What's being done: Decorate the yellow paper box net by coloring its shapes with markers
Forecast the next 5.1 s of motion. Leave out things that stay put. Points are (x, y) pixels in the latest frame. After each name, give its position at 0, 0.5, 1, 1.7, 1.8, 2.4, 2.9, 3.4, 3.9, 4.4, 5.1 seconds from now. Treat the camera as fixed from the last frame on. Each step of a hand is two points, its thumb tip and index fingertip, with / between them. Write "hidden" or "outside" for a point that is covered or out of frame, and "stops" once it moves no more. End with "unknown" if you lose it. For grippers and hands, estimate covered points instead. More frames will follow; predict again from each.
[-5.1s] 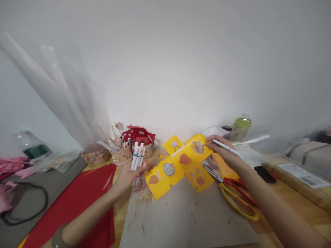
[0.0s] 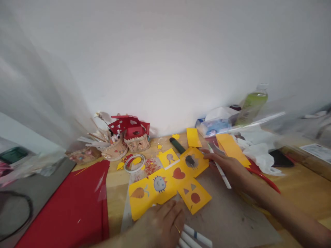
yellow paper box net: (176, 176) (172, 163) (172, 138) (190, 181) (192, 187) (196, 221) (169, 198) (187, 191) (189, 203) stops
bunch of white markers: (192, 238) (131, 225) (86, 139) (121, 158) (122, 166) (137, 198) (135, 213) (187, 198) (164, 176) (165, 179) (163, 166)
white marker with green tip: (220, 168) (239, 154) (276, 129) (261, 118) (262, 120) (286, 144) (250, 141) (208, 149) (241, 146) (218, 189) (210, 174)
left hand: (180, 222)/(184, 213) (141, 201)/(150, 189) (115, 141)/(118, 134) (143, 178)/(147, 174) (146, 192)/(149, 183) (153, 225)/(156, 213) (152, 226)/(154, 220) (202, 233)/(201, 224) (179, 186)/(178, 184) (183, 203)/(179, 200) (181, 185)/(179, 184)
right hand: (213, 166)/(205, 160) (213, 143)/(209, 147) (221, 120)/(229, 121) (215, 124)/(220, 123) (216, 127)/(221, 124) (223, 149)/(228, 151) (205, 143)/(206, 140) (190, 148)/(193, 146) (222, 133)/(207, 141) (190, 183)/(202, 196) (189, 163)/(194, 183)

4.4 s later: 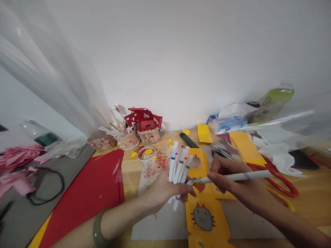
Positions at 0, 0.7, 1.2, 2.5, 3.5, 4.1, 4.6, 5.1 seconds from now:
bunch of white markers: (179, 167) (178, 154) (187, 159) (182, 162) (177, 161) (191, 155) (206, 164) (191, 152)
white marker with green tip: (233, 178) (226, 163) (225, 166) (201, 164) (186, 159) hidden hidden hidden
white marker with blue tip and purple band: hidden hidden hidden (199, 152) (243, 158) (227, 168) (250, 187) (258, 170)
left hand: (197, 188)/(192, 186) (196, 171)/(193, 172) (204, 177)/(200, 176) (195, 188)/(195, 174) (190, 170)/(193, 167) (203, 178)/(199, 174) (219, 191)/(214, 191) (197, 165)/(195, 168)
right hand: (204, 171)/(216, 184) (204, 152)/(208, 170) (206, 155)/(210, 172) (205, 136)/(208, 141) (214, 164)/(209, 150) (201, 160)/(206, 174) (216, 175)/(223, 190) (227, 166)/(236, 173)

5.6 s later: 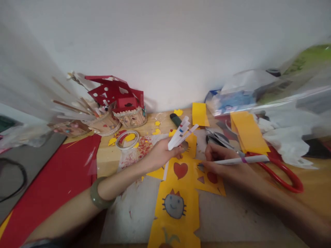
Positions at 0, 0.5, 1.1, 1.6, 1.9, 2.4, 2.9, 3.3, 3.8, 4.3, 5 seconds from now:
bunch of white markers: (181, 134) (184, 138) (184, 139) stops
white marker with blue tip and purple band: (236, 161) (236, 168) (235, 169) (236, 168) (235, 168) (235, 167) (236, 167) (240, 169) stops
left hand: (184, 149)/(183, 149) (185, 151)/(184, 155) stops
right hand: (200, 162)/(213, 163) (204, 164)/(213, 169) (203, 164)/(213, 170) (202, 165)/(214, 170) (202, 164)/(214, 170) (204, 163)/(215, 170) stops

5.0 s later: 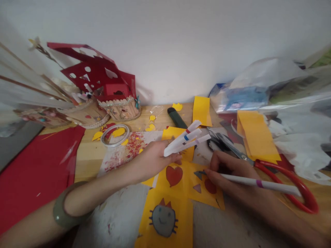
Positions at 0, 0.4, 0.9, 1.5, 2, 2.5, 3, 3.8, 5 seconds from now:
bunch of white markers: (184, 141) (184, 140) (185, 140) (185, 140) (185, 140) (185, 140) (185, 141) (139, 110) hidden
white marker with blue tip and purple band: (250, 182) (255, 183) (252, 181) (254, 182) (251, 184) (254, 184) (255, 186) (260, 207) hidden
left hand: (181, 156)/(180, 160) (182, 156)/(181, 161) (181, 156)/(180, 160) (181, 156)/(180, 160) (181, 156)/(181, 160) (181, 155)/(181, 160) (180, 156)/(181, 159) (152, 132)/(150, 135) unknown
right hand: (206, 172)/(220, 180) (206, 171)/(218, 180) (206, 170)/(219, 179) (207, 168)/(219, 178) (205, 171)/(218, 179) (205, 172)/(217, 182) (205, 174)/(218, 182) (227, 176)/(229, 176) unknown

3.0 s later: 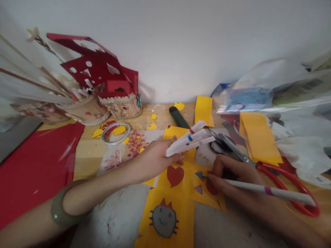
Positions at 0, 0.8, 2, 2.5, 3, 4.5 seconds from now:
yellow paper box net: (174, 183) (174, 185) hidden hidden hidden (196, 156)
bunch of white markers: (188, 141) (142, 107) hidden hidden outside (98, 174)
white marker with blue tip and purple band: (260, 189) (264, 210) hidden hidden hidden (281, 143)
left hand: (182, 156)/(184, 159) (156, 131)/(153, 134) unknown
right hand: (208, 175)/(221, 184) (230, 178)/(232, 178) unknown

